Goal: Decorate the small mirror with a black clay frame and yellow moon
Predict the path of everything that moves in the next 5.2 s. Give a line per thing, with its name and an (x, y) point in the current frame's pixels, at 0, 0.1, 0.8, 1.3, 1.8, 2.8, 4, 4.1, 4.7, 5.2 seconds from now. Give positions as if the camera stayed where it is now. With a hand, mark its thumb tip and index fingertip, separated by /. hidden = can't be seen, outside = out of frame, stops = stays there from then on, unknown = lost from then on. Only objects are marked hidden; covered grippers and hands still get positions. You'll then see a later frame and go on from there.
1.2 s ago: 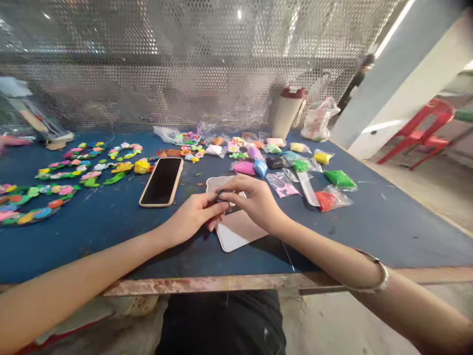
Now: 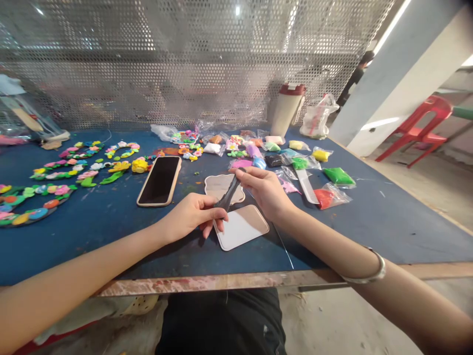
large lump of black clay: (228, 195) (229, 192) (217, 192) (230, 190) (223, 193) (220, 188) (231, 186) (230, 185) (223, 193) (223, 196)
left hand: (231, 212)/(224, 223) (231, 211)/(232, 213) (230, 203)/(226, 207) (230, 209)/(228, 213) (230, 210)/(230, 207) (216, 188)/(217, 197) (217, 187)/(229, 197) (217, 188)/(226, 200) (226, 195)/(222, 211) (231, 212)/(231, 203)
right hand: (236, 172)/(234, 176) (246, 164)/(243, 162) (221, 197)/(221, 193) (247, 165)/(250, 160) (223, 202)/(227, 186) (225, 194)/(219, 180) (226, 193)/(236, 183) (228, 193)/(233, 176) (229, 186)/(229, 192) (227, 201)/(220, 179)

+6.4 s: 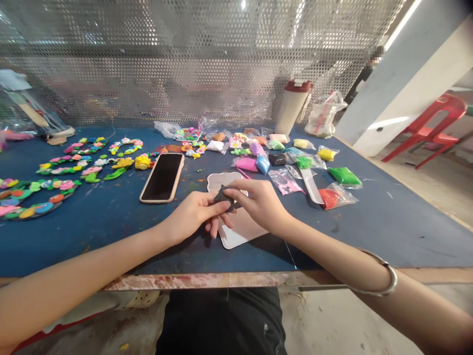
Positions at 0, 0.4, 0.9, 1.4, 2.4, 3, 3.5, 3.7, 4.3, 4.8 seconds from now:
large lump of black clay: (225, 198) (225, 189) (224, 200) (224, 193) (226, 196) (230, 188) (219, 195) (221, 197) (227, 190) (222, 194)
left hand: (236, 206)/(231, 224) (236, 206)/(238, 193) (235, 208)/(230, 221) (236, 206)/(235, 199) (234, 212)/(235, 202) (238, 209)/(238, 204) (231, 197)/(229, 205) (227, 192)/(221, 206) (224, 189)/(236, 196) (219, 183)/(219, 187)
right hand: (226, 191)/(226, 202) (246, 170)/(252, 148) (226, 192)/(219, 190) (226, 194)/(221, 173) (220, 204)/(214, 196) (245, 164)/(244, 166) (225, 204)/(218, 200) (228, 192)/(229, 201) (227, 194)/(221, 173) (228, 205)/(238, 213)

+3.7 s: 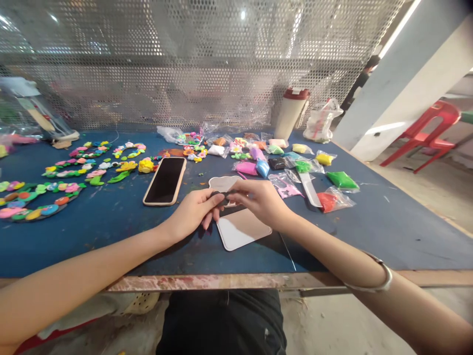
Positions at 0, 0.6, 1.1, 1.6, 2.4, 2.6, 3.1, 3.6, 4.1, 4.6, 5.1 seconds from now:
large lump of black clay: (222, 199) (228, 193) (223, 196) (231, 190) (225, 198) (223, 195) (232, 187) (225, 200) (225, 198) (225, 184) (217, 192)
left hand: (228, 194)/(222, 208) (225, 192)/(237, 199) (221, 185)/(221, 190) (230, 202)/(229, 187) (229, 197)/(228, 199) (221, 191)/(222, 189) (230, 204)/(238, 187) (228, 194)/(233, 204) (227, 194)/(217, 216) (227, 198)/(228, 179) (228, 195)/(224, 198)
right hand: (229, 195)/(231, 203) (228, 197)/(223, 176) (229, 207)/(239, 215) (226, 210)/(235, 214) (224, 203)/(224, 201) (227, 204)/(232, 209) (228, 192)/(239, 192) (229, 196)/(224, 202) (226, 202)/(230, 210) (235, 186)/(224, 180) (225, 199)/(209, 185)

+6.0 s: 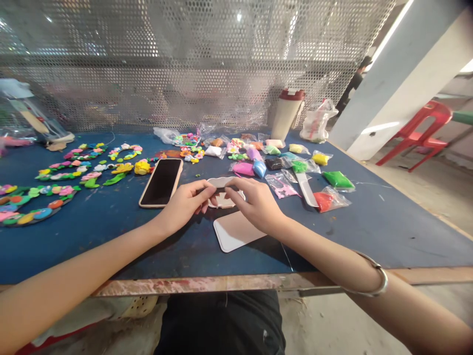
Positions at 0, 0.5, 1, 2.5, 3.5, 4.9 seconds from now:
large lump of black clay: (220, 189) (221, 193) (224, 201) (224, 202) (231, 211) (234, 227)
left hand: (219, 188)/(216, 199) (217, 197)/(224, 199) (226, 202)/(219, 217) (226, 203)/(217, 213) (233, 216)/(238, 212) (236, 223)/(246, 219)
right hand: (226, 189)/(224, 195) (231, 183)/(222, 188) (217, 206)/(225, 207) (218, 212)/(225, 202) (238, 178)/(238, 171) (234, 178)/(232, 187)

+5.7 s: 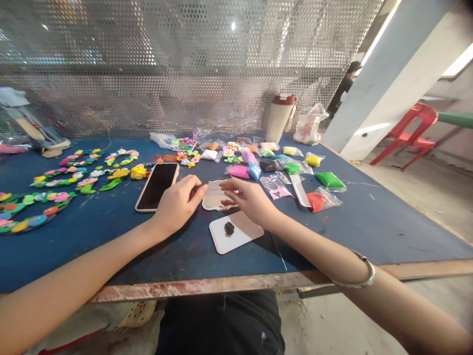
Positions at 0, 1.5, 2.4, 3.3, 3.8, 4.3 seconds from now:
small piece of black clay: hidden hidden (207, 179) (215, 193) (214, 197) (214, 201)
left hand: (205, 187)/(201, 198) (224, 199)/(217, 214) (184, 170)/(188, 178) (210, 189)/(213, 187) (214, 191)/(206, 202) (217, 195)/(210, 214)
right hand: (223, 191)/(217, 190) (212, 206)/(208, 199) (233, 180)/(223, 177) (218, 203)/(221, 193) (220, 191)/(223, 198) (215, 202)/(221, 205)

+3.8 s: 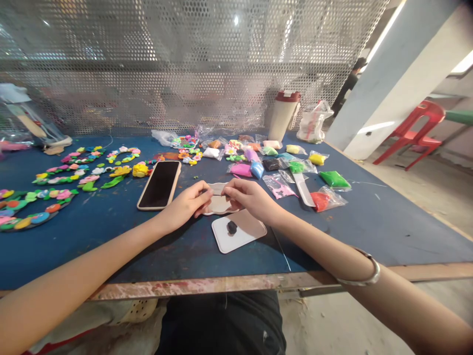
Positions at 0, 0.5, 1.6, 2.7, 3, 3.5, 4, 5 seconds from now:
large lump of black clay: (232, 228) (232, 228) (232, 228) (232, 228) (232, 228) (219, 211) (220, 198) (214, 197)
small piece of black clay: (217, 195) (217, 199) hidden hidden hidden hidden hidden (232, 189)
left hand: (217, 190)/(209, 201) (220, 193)/(213, 213) (225, 208)/(228, 207) (224, 248)/(225, 237) (233, 249)/(226, 216) (227, 199)/(221, 214) (218, 197)/(224, 192) (221, 195)/(211, 200)
right hand: (223, 189)/(226, 197) (218, 200)/(224, 203) (227, 188)/(230, 182) (226, 200)/(227, 200) (226, 199)/(227, 199) (231, 183)/(233, 191) (235, 182)/(241, 192) (233, 185)/(228, 185)

